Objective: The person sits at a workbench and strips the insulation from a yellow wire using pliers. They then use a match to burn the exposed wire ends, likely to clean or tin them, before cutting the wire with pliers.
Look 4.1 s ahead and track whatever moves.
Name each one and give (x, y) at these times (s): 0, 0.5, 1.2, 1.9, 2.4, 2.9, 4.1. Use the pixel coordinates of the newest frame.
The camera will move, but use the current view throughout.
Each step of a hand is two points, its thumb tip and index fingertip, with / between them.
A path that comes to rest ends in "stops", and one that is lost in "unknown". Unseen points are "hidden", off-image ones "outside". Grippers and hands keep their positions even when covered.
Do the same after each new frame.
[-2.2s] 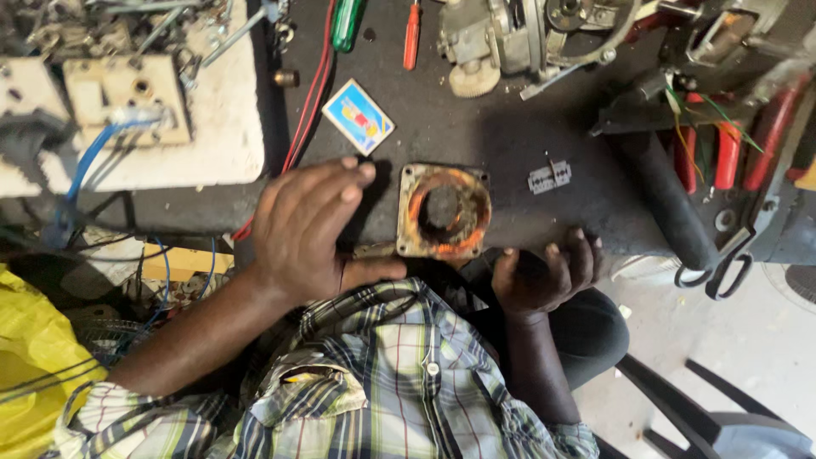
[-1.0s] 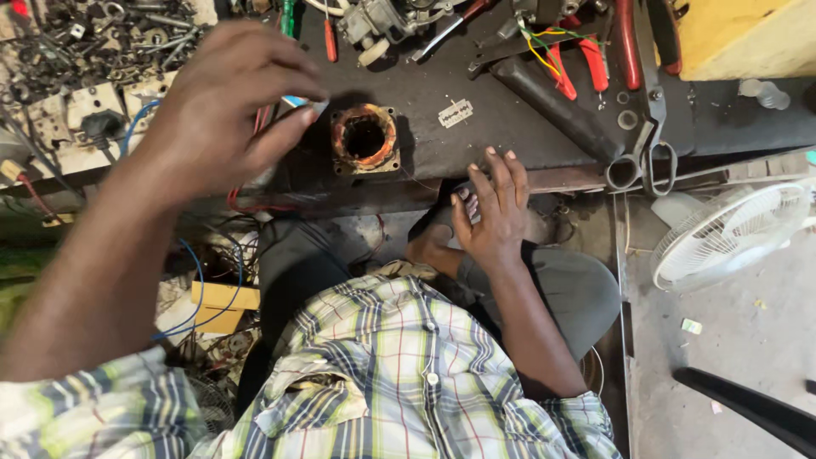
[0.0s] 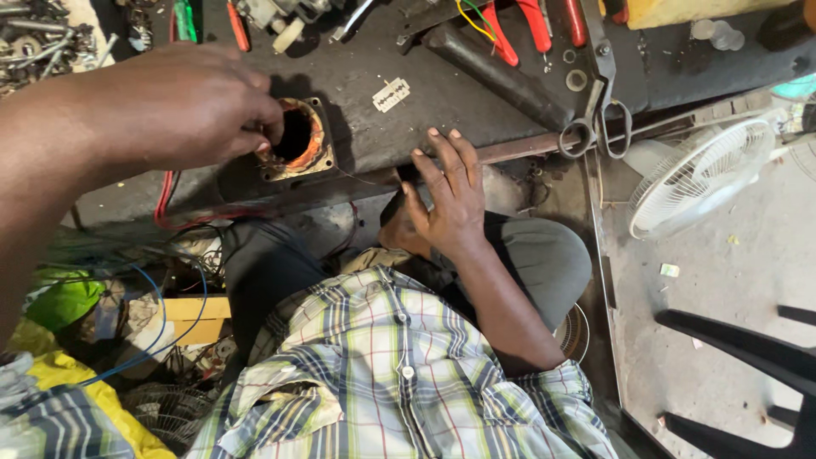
left hand: (259, 153)/(272, 127) (258, 157)/(259, 135) (284, 150)/(276, 138) (419, 241)/(420, 229) (379, 264)/(380, 249) (305, 261)/(295, 246) (238, 299)/(220, 281)

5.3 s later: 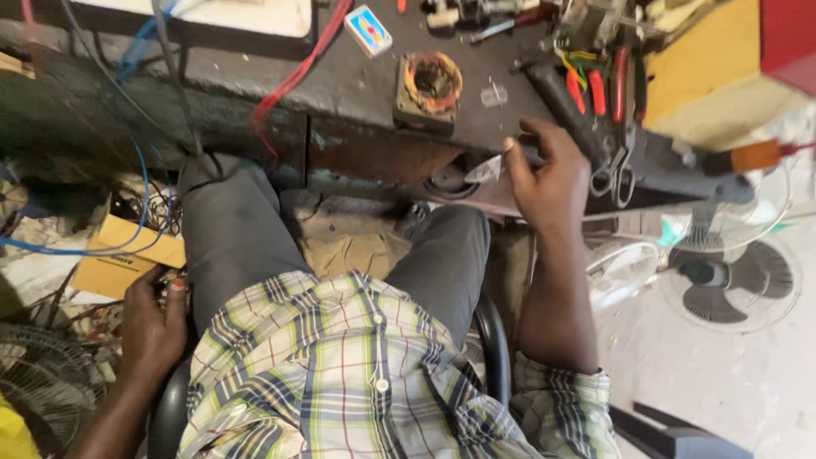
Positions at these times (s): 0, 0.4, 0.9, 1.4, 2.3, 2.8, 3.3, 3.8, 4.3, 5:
cream cable with yellow and beige wire ends: hidden outside outside outside (705, 125) (514, 277) (442, 245) (385, 227) (393, 202) (381, 203)
left hand: (181, 283)/(158, 267) (178, 246)/(155, 234) (176, 241)/(152, 240) (167, 223)/(144, 222) (349, 211)/(363, 176) (488, 197)/(504, 196) (397, 195)/(409, 192) (330, 206)/(325, 190) (379, 219)/(383, 203) (376, 210)/(375, 208)
right hand: (505, 140)/(525, 114) outside outside unknown

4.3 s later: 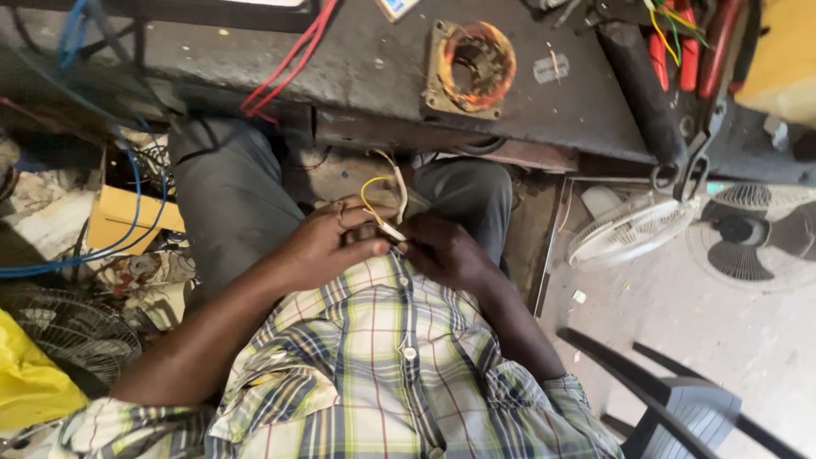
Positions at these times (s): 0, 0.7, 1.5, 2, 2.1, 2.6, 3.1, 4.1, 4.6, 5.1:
cream cable with yellow and beige wire ends: (399, 214) (384, 217) (387, 233) (382, 229) (384, 230) (411, 229) (409, 234) (398, 216) stops
left hand: (382, 244)/(387, 220) (378, 230)/(377, 223) (369, 242)/(379, 236) (378, 235)/(383, 234) (378, 235)/(384, 233) (407, 235)/(418, 219) (409, 235)/(411, 227) (413, 221)/(414, 212) stops
right hand: (406, 249)/(401, 231) (420, 221)/(414, 210) (559, 212)/(555, 211) (466, 261)/(477, 250) (438, 260)/(449, 239) (433, 246)/(436, 241) (440, 245)/(443, 239) (423, 244)/(426, 238) (416, 243)/(416, 236) (443, 247)/(442, 243)

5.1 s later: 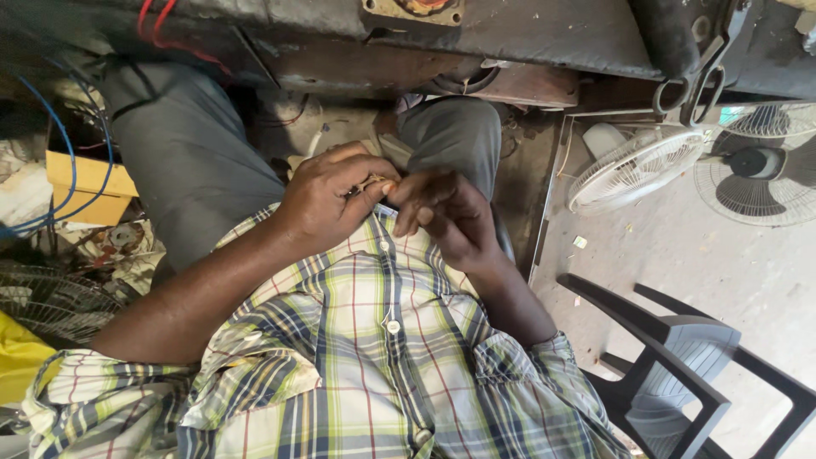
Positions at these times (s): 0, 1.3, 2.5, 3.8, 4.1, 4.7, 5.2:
cream cable with yellow and beige wire ends: (371, 182) (355, 166) (374, 182) (363, 166) (382, 157) (375, 166) (365, 169)
left hand: (387, 188)/(391, 178) (371, 188)/(363, 116) (366, 176)/(366, 170) (371, 180)/(378, 161) (369, 170)/(376, 152) (373, 179)/(376, 166) (367, 181)/(379, 165)
right hand: (426, 210)/(425, 205) (392, 188)/(391, 168) (395, 184)/(396, 168) (407, 166)/(408, 157) (439, 148)/(439, 141) (406, 164)/(404, 156) (446, 149)/(442, 145)

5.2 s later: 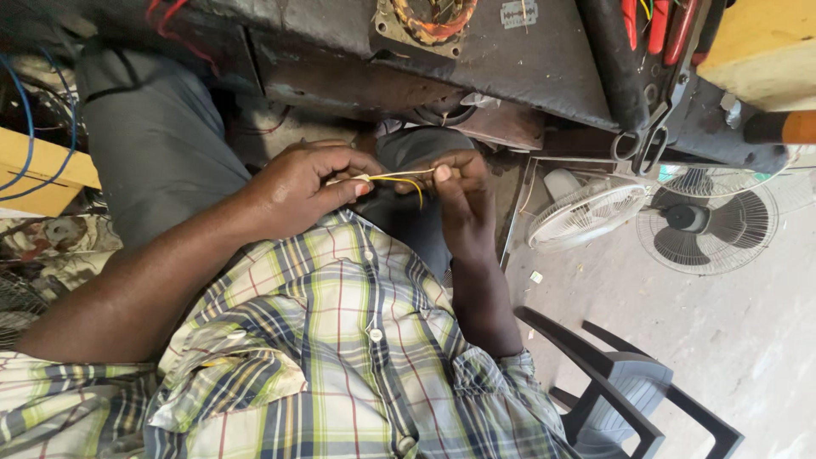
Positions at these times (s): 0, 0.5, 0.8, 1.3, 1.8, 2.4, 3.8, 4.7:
cream cable with yellow and beige wire ends: (363, 179) (347, 168) (331, 160) (341, 133) (360, 151) (383, 172) (376, 185) (388, 203)
left hand: (364, 190)/(376, 177) (354, 178)/(368, 163) (341, 167)/(352, 152) (347, 140)/(360, 135) (353, 162)/(338, 169) (369, 180)/(378, 169) (364, 193)/(363, 190) (304, 185)/(307, 178)
right hand: (443, 172)/(438, 167) (443, 170)/(436, 164) (438, 186)/(445, 161) (470, 236)/(471, 230) (468, 255)/(462, 261) (470, 260)/(474, 256) (431, 235)/(432, 211) (450, 216)/(448, 198)

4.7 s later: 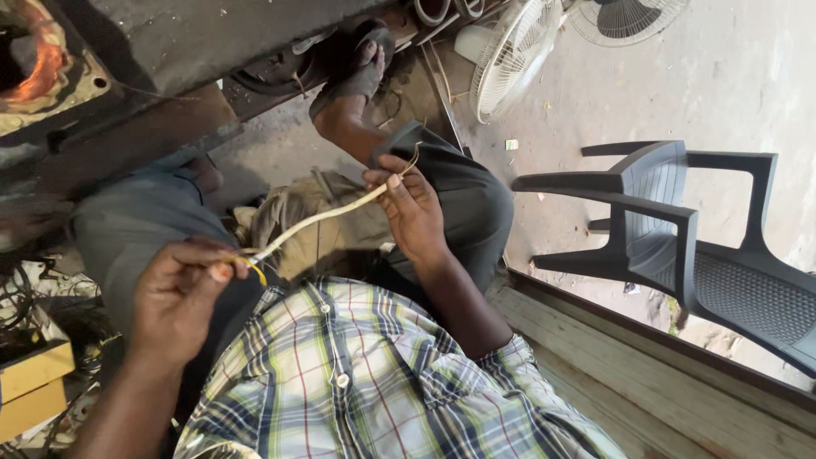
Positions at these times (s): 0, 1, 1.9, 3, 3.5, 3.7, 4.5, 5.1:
cream cable with yellow and beige wire ends: (319, 217) (325, 251) (336, 245) (330, 255) (302, 228) (304, 235) (312, 237) (317, 236)
left hand: (221, 268)/(220, 260) (288, 226)/(286, 200) (309, 211)/(314, 198) (269, 229)/(289, 220) (297, 245)/(320, 238) (284, 237)/(312, 234) (314, 246)/(320, 225) (318, 246)/(319, 240)
right hand: (393, 178)/(382, 160) (363, 217)/(350, 218) (374, 198)/(365, 195) (411, 208)/(403, 212) (334, 257)/(325, 215) (357, 238)/(352, 195) (354, 238)/(352, 225) (354, 235)/(353, 229)

